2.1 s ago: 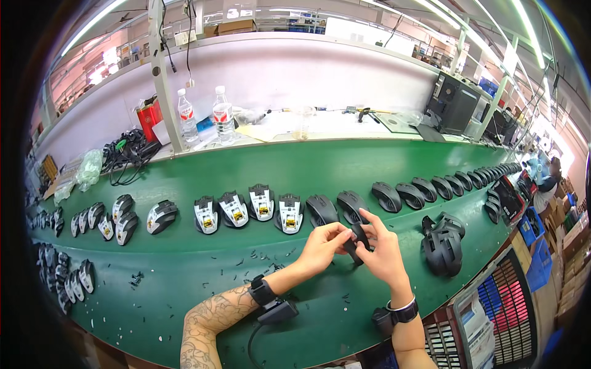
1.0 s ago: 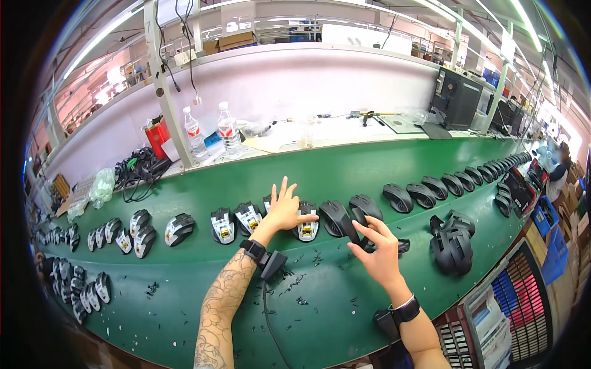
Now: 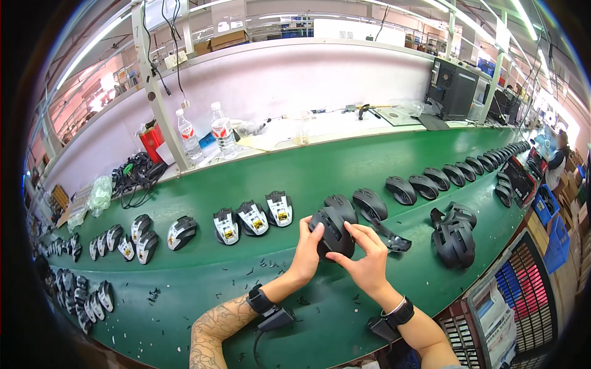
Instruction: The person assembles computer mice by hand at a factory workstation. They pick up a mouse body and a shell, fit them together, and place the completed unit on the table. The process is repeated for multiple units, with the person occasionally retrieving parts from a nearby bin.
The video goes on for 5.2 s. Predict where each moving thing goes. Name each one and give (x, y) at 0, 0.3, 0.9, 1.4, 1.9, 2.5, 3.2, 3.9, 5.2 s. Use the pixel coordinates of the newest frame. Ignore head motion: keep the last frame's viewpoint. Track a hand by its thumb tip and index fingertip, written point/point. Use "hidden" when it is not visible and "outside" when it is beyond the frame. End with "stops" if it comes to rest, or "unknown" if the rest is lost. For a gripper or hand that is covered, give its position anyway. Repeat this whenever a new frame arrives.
mouse body with silver top: (328, 234) (327, 236) (322, 231) (325, 231) (332, 229) (337, 223) (342, 213) (353, 208) (353, 208)
black mouse top shell: (332, 231) (333, 230) (331, 225) (332, 227) (335, 226) (341, 219) (345, 210) (354, 206) (354, 206)
mouse body with silver top: (279, 208) (279, 208) (279, 208) (279, 208) (279, 208) (279, 208) (279, 208) (279, 208) (309, 206)
black mouse top shell: (392, 238) (392, 238) (392, 238) (392, 238) (392, 238) (392, 238) (389, 230) (354, 241) (383, 224)
left hand: (318, 222)/(320, 217) (340, 239)/(317, 217) (328, 230)/(311, 210) (296, 209)/(311, 212) (302, 207)/(330, 227) (333, 228)/(335, 242) (333, 214)/(325, 208) (336, 218)/(343, 223) (314, 212)/(290, 190)
right hand: (331, 255)/(348, 223) (334, 254)/(346, 224) (353, 235)/(346, 247) (356, 229)/(348, 243) (362, 227)/(348, 236) (369, 224)/(366, 231) (381, 243)/(387, 226) (354, 244)/(364, 211) (356, 238)/(366, 209)

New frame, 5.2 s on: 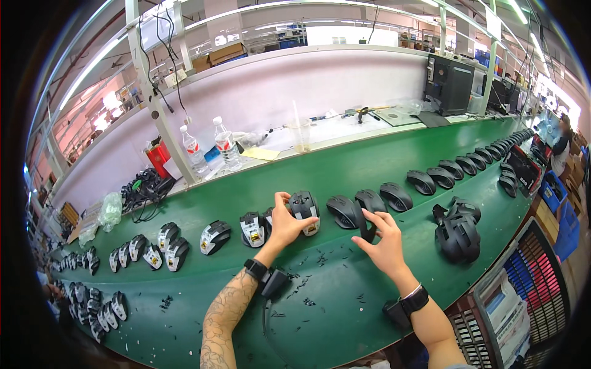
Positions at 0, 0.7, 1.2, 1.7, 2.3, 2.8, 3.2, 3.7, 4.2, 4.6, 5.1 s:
mouse body with silver top: (305, 211) (325, 238) (314, 233) (316, 235) (323, 233) (331, 228) (332, 228) (334, 225) (342, 205) (351, 205) (351, 205)
black mouse top shell: (365, 224) (330, 234) (318, 228) (319, 230) (325, 228) (333, 223) (333, 224) (334, 221) (343, 203) (351, 203) (351, 203)
left hand: (315, 217)/(291, 196) (334, 236)/(322, 225) (326, 231)/(307, 216) (326, 232)/(310, 219) (296, 212)/(314, 222) (337, 232)/(342, 249) (337, 233)/(342, 248) (338, 231)/(343, 246) (339, 209)/(335, 217) (438, 266)/(455, 264) unknown
right hand: (355, 239)/(364, 211) (335, 258)/(343, 226) (349, 236)/(344, 245) (350, 237)/(349, 247) (358, 226)/(345, 240) (364, 226)/(350, 238) (364, 225)/(350, 238) (359, 226)/(351, 236) (396, 223)/(408, 218) (473, 234)/(480, 219) (475, 234)/(481, 217)

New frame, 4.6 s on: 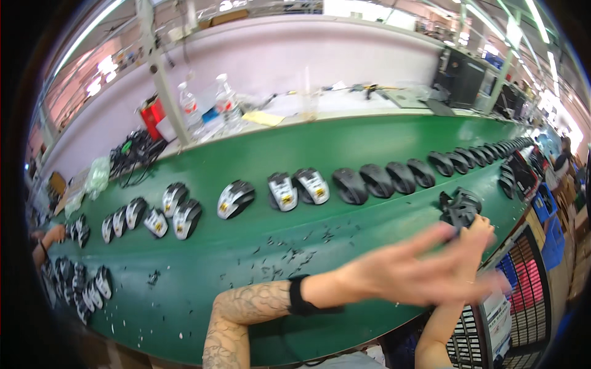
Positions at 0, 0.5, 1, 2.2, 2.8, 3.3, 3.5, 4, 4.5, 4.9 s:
mouse body with silver top: (312, 185) (312, 185) (312, 185) (312, 185) (312, 185) (288, 199) (284, 196) (304, 215) (314, 220) (301, 215)
black mouse top shell: hidden hidden hidden (339, 207) (338, 208) (343, 204) (342, 200) (315, 214) (319, 214) (305, 207)
right hand: (468, 231)/(475, 217) (469, 230)/(477, 215) (472, 237)/(480, 217) (339, 225)/(337, 199) (338, 225)/(336, 205) (337, 222)/(343, 203) (338, 221)/(347, 194) (316, 237)/(331, 206) (319, 236)/(330, 205) (325, 222)/(332, 203)

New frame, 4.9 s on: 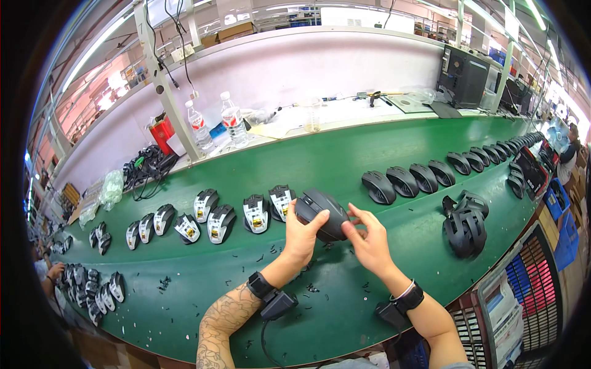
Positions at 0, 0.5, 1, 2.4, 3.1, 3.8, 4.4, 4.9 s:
mouse body with silver top: (320, 217) (320, 217) (314, 217) (315, 218) (305, 222) (347, 198) (341, 197) (341, 197)
black mouse top shell: (323, 212) (322, 212) (317, 213) (317, 213) (305, 217) (347, 196) (341, 195) (341, 195)
black mouse top shell: hidden hidden hidden hidden hidden hidden (452, 221) (315, 230)
left hand: (328, 212)/(309, 198) (324, 212)/(307, 199) (320, 213)/(302, 199) (321, 223)/(326, 240) (311, 229)/(317, 244) (307, 231)/(314, 244) (313, 240)/(319, 248) (291, 218)/(311, 221)
right hand: (343, 225)/(349, 207) (353, 219)/(342, 234) (337, 227)/(337, 220) (337, 224)/(331, 222) (340, 220)/(330, 214) (362, 212)/(378, 190) (437, 238)/(442, 227) (318, 248)/(318, 212)

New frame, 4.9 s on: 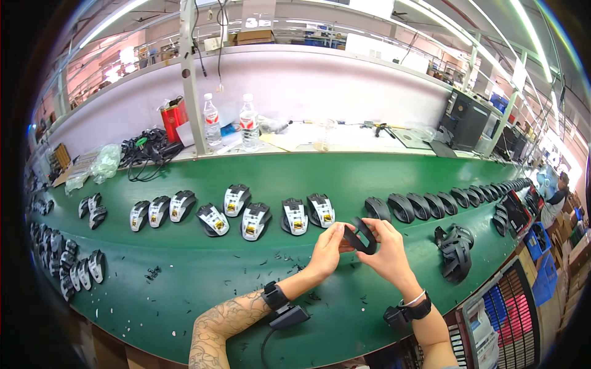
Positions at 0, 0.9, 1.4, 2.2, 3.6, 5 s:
mouse body with silver top: (320, 210) (319, 210) (317, 226) (318, 240) (307, 239) (326, 221)
black mouse top shell: (360, 237) (356, 229) (334, 233) (323, 237) (310, 234) (326, 219)
left hand: (341, 225)/(354, 230) (324, 213)/(305, 190) (313, 214)/(317, 214) (327, 246)/(310, 224) (280, 214)/(297, 226) (211, 227)/(199, 203)
right hand: (361, 253)/(366, 221) (353, 244)/(353, 223) (328, 249)/(346, 220) (318, 255)/(330, 228) (317, 245)/(321, 238) (334, 242)/(345, 225)

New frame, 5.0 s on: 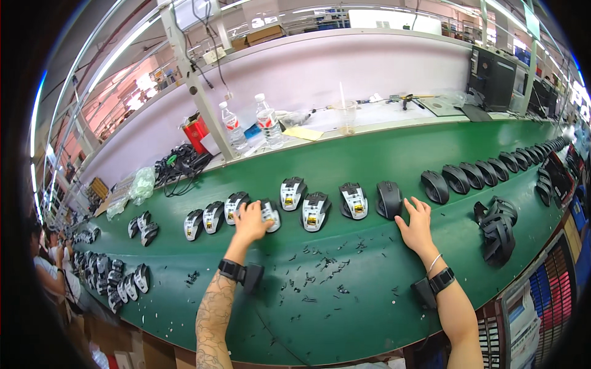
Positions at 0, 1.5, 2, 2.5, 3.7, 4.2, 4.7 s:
mouse body with silver top: (389, 199) (403, 189) stops
black mouse top shell: (389, 197) (403, 187) stops
mouse body with silver top: (353, 200) (353, 200) (359, 195) (355, 197) (345, 212) (351, 216) (361, 212)
black mouse top shell: hidden (376, 208) (389, 206) (384, 210) (349, 208) (354, 212) (364, 208)
left hand: (272, 224)/(256, 202) (359, 203)/(367, 218) (365, 193)/(343, 174) (362, 199)/(352, 187) (349, 212)/(340, 196) (317, 191)/(340, 203) (355, 216)/(358, 232)
right hand: (398, 219)/(407, 201) (377, 226)/(384, 195) (387, 222)/(389, 198) (379, 225)/(392, 197) (377, 217)/(370, 229) (357, 230)/(369, 208) (365, 220)/(370, 213)

